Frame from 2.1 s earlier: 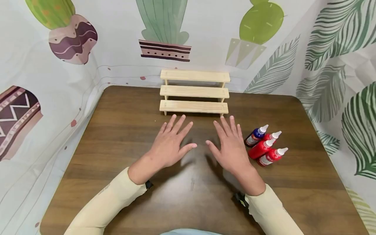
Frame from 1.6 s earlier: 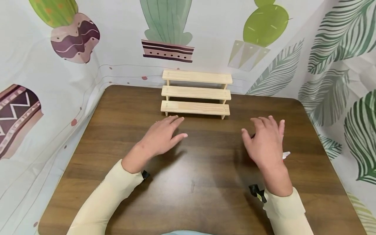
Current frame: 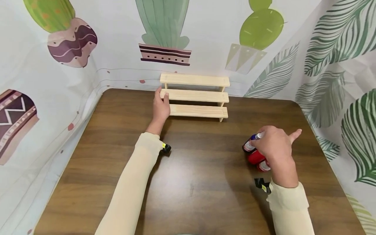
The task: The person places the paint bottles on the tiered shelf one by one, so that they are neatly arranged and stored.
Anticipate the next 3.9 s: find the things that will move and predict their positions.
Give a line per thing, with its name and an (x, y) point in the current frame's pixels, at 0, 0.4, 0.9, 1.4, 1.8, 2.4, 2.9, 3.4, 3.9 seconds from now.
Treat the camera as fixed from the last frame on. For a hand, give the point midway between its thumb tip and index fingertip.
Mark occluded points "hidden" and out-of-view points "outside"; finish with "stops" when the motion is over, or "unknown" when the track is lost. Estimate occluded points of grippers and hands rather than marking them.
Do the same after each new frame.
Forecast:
blue paint bottle with white nozzle: (253, 142) (247, 135) (234, 124) (227, 121) (222, 119) (215, 117) (213, 114) (208, 109) (208, 102)
right hand: (256, 138) (250, 131) (236, 121) (231, 115) (228, 114) (222, 112) (220, 107) (216, 102) (214, 95)

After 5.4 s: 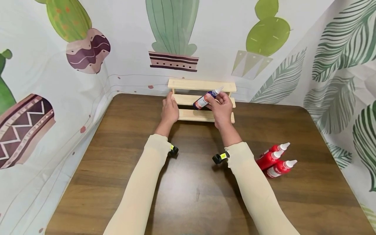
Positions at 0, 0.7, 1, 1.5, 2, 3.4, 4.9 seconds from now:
blue paint bottle with white nozzle: (206, 100) (200, 95) (197, 93) (194, 87) (191, 83) (179, 73) (175, 70)
right hand: (211, 93) (206, 89) (201, 87) (197, 81) (194, 76) (179, 63) (177, 67)

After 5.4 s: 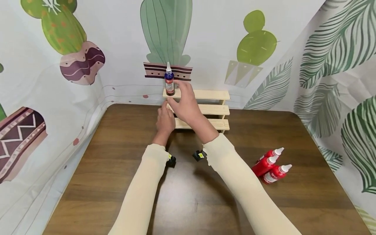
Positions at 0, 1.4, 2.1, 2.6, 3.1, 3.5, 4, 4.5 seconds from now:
right hand: (172, 89) (196, 131) (217, 143) (239, 147) (252, 156) (250, 161) (246, 162) (245, 162)

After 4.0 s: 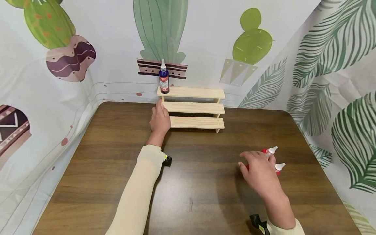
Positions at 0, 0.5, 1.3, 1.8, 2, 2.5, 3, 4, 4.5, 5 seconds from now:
red paint bottle with white nozzle: (257, 163) (257, 162) (252, 162) (241, 160) (239, 160) (227, 152) (220, 146) (210, 133) (208, 128) (210, 122)
right hand: (241, 161) (240, 161) (238, 154) (240, 149) (238, 149) (234, 137) (226, 126) (227, 114) (226, 110) (228, 106)

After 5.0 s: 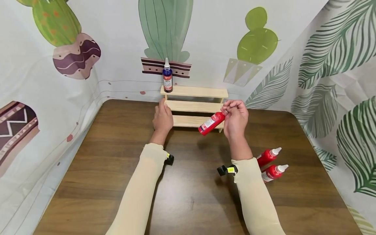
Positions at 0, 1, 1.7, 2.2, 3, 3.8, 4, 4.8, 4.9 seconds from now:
red paint bottle with white nozzle: (213, 122) (209, 110) (206, 103) (204, 99) (202, 92) (198, 85) (196, 84) (191, 82) (191, 82)
right hand: (231, 106) (231, 97) (227, 89) (224, 86) (223, 79) (217, 70) (210, 68) (194, 68) (193, 67)

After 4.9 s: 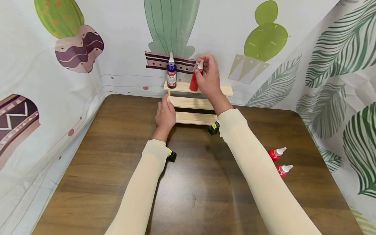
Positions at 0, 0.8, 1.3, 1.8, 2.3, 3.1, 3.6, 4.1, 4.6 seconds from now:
red paint bottle with white nozzle: (196, 78) (194, 78) (190, 77) stops
right hand: (198, 62) (195, 65) (192, 64) (190, 66) (189, 68) (195, 79) (202, 92) (214, 110) (237, 129)

